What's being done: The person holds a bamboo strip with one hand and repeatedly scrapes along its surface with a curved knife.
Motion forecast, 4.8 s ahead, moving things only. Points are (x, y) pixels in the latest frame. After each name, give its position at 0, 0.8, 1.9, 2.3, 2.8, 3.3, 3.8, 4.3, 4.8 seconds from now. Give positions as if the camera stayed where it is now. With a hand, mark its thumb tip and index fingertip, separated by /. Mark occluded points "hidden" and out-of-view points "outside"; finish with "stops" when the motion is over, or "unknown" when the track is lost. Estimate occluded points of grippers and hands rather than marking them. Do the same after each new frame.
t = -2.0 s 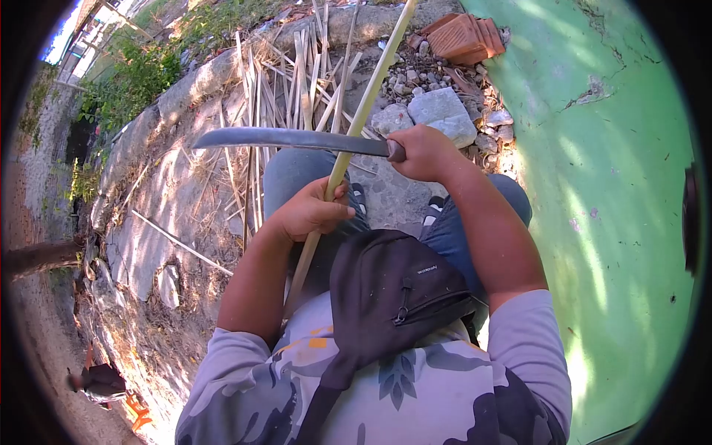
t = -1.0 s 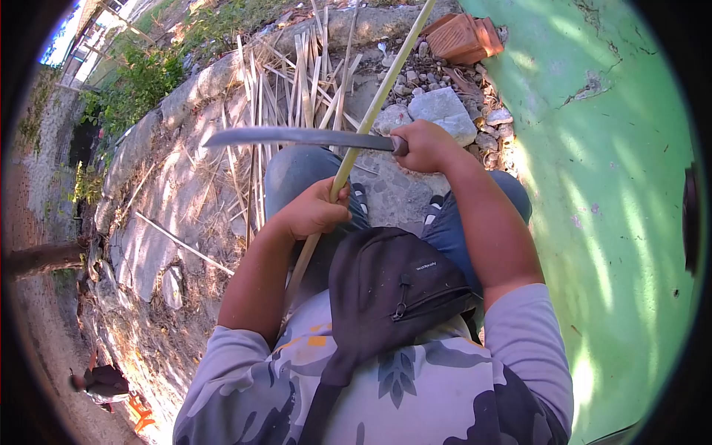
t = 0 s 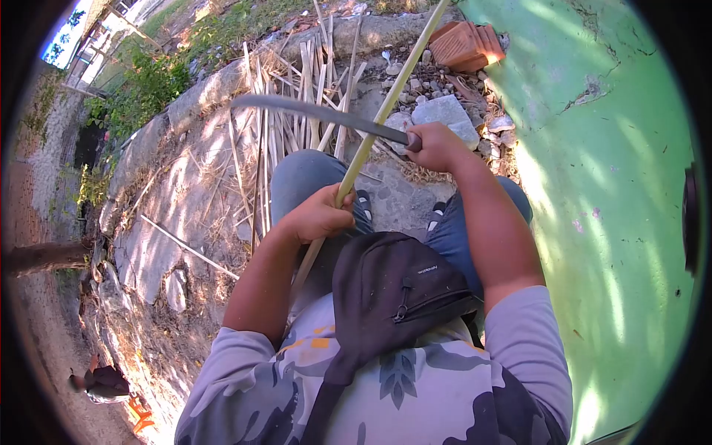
curved knife: (327, 115) (320, 127) (346, 93) (328, 126) (342, 90) (362, 84) (353, 86) (321, 151) (355, 82)
long pale green bamboo strip: (359, 158) (362, 154) (365, 143) (365, 147) (364, 140) (365, 145) (366, 144) (372, 137) (373, 141)
right hand: (406, 159)/(408, 154) (404, 161)/(405, 154) (413, 140)/(416, 135) (412, 141)/(416, 135) (409, 141)/(414, 134) (414, 145)/(418, 138) (415, 150)/(416, 142) (410, 159)/(409, 149) (422, 141)/(423, 132)

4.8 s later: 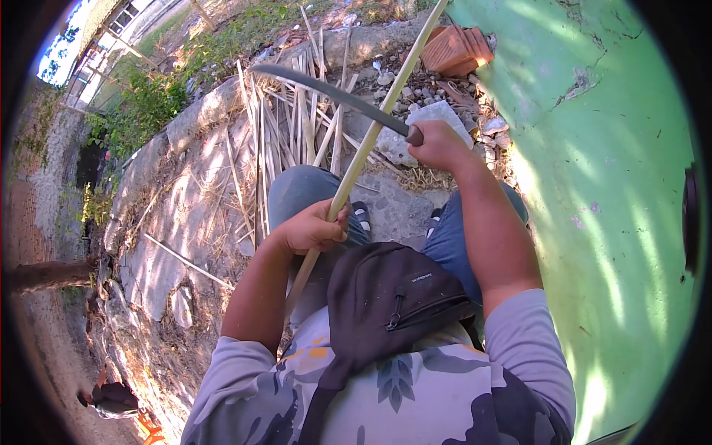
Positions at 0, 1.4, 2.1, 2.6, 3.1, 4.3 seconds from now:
curved knife: (343, 97) (410, 47) (315, 155) (311, 150) (315, 141) (313, 163)
long pale green bamboo strip: (362, 155) (385, 159) (362, 142) (358, 143) (355, 161) (360, 160)
left hand: (344, 239)/(339, 219) (340, 254)/(345, 244) (354, 206)/(344, 207) (359, 215)/(344, 203) (361, 219)/(344, 205) (368, 222)/(352, 209)
right hand: (411, 150)/(412, 141) (407, 137)/(409, 138) (396, 172)/(402, 160) (394, 167)/(398, 161) (395, 168)/(398, 160) (397, 181)/(393, 176)

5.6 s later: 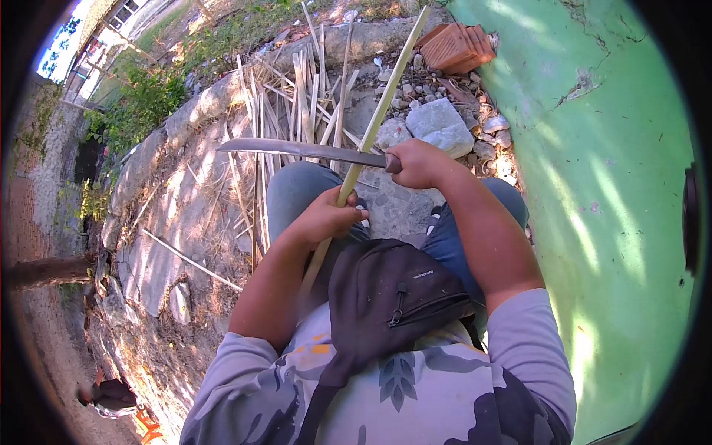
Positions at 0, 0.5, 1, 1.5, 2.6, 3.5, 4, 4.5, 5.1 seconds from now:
curved knife: (313, 150) (313, 150) (316, 146) (322, 137) (323, 138) (358, 92) (337, 130) (332, 131) (331, 142)
long pale green bamboo strip: (357, 167) (355, 168) (358, 167) (361, 162) (363, 160) (370, 153) (374, 150) (371, 152) (377, 160)
left hand: (366, 213)/(351, 202) (365, 214)/(349, 201) (367, 216)/(352, 202) (368, 215)/(353, 204) (368, 216)/(353, 205) (371, 219)/(357, 207) (369, 221)/(356, 208) (370, 219)/(356, 207) (368, 234)/(356, 222)
right hand: (397, 176)/(393, 169) (398, 172)/(395, 165) (399, 171)/(398, 166) (402, 170)/(401, 163) (403, 164)/(406, 157) (418, 152)/(420, 144) (418, 161)/(417, 151) (414, 163)/(413, 152) (417, 170)/(412, 160)

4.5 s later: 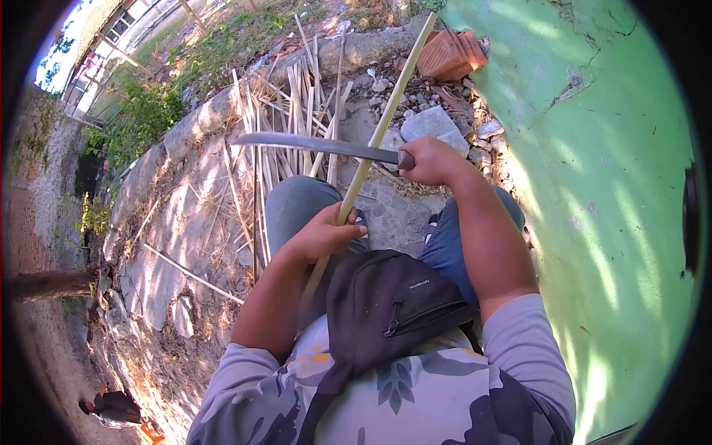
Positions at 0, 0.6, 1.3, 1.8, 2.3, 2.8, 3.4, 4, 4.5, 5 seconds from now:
curved knife: (326, 146) (325, 157) (343, 129) (321, 160) (313, 172) (313, 175) (313, 186) (316, 170) (315, 168) (317, 147)
long pale green bamboo strip: (365, 166) (370, 173) (367, 173) (366, 177) (365, 168) (363, 168) (365, 170) (361, 181) (361, 181) (363, 174)
left hand: (366, 231)/(352, 220) (364, 246)/(352, 235) (367, 246)/(353, 232) (367, 242)/(352, 231) stops
right hand: (407, 174)/(406, 164) (410, 181)/(406, 171) (412, 174)/(416, 166) (408, 184)/(402, 175) (402, 189)/(397, 181) (402, 186)/(399, 181) (399, 185)/(397, 180) (402, 182)/(400, 175) (403, 182)/(401, 173) (402, 183)/(394, 175)

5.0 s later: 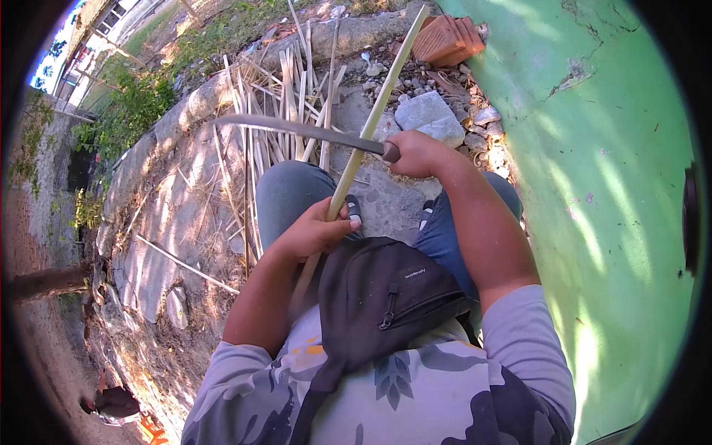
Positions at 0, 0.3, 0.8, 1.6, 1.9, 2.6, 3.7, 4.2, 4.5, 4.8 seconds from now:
curved knife: (308, 130) (321, 107) (315, 147) (316, 150) (322, 135) (315, 160) (323, 142) (321, 149) (328, 119) (335, 112)
long pale green bamboo strip: (356, 158) (354, 160) (359, 170) stops
right hand: (396, 168)/(389, 159) (396, 157)/(391, 147) (402, 175)/(391, 169) (404, 172)/(399, 167) (405, 168)/(397, 163) (402, 177)/(396, 170) (406, 176)/(397, 164) (409, 171)/(399, 162) (405, 167)/(401, 156) (410, 162)/(402, 154)

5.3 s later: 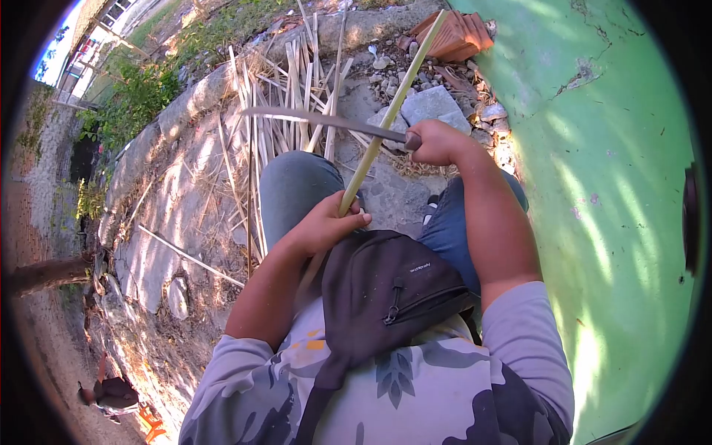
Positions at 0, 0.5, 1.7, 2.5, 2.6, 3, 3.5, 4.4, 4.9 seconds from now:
curved knife: (333, 120) (328, 124) (344, 101) (372, 72) (364, 80) (393, 55) (340, 104) (348, 57) (326, 78)
long pale green bamboo strip: (368, 158) (369, 155) (369, 154) (374, 150) (374, 149) (374, 150) (368, 148) (375, 141) (366, 132)
left hand: (368, 219)/(355, 213) (366, 217)/(354, 210) (364, 222)/(353, 213) (367, 225)/(354, 213) (365, 224)/(352, 213) (363, 226)/(352, 214) (360, 219)/(349, 211) (351, 196)/(363, 205) (341, 183)/(356, 184)
right hand: (417, 156)/(411, 148) (412, 157)/(411, 148) (415, 151)/(420, 140) (425, 135)/(429, 122) (423, 142)/(426, 130) (429, 124)/(433, 114) (412, 147)/(420, 138) (394, 124)/(404, 117) (400, 127)/(408, 117)

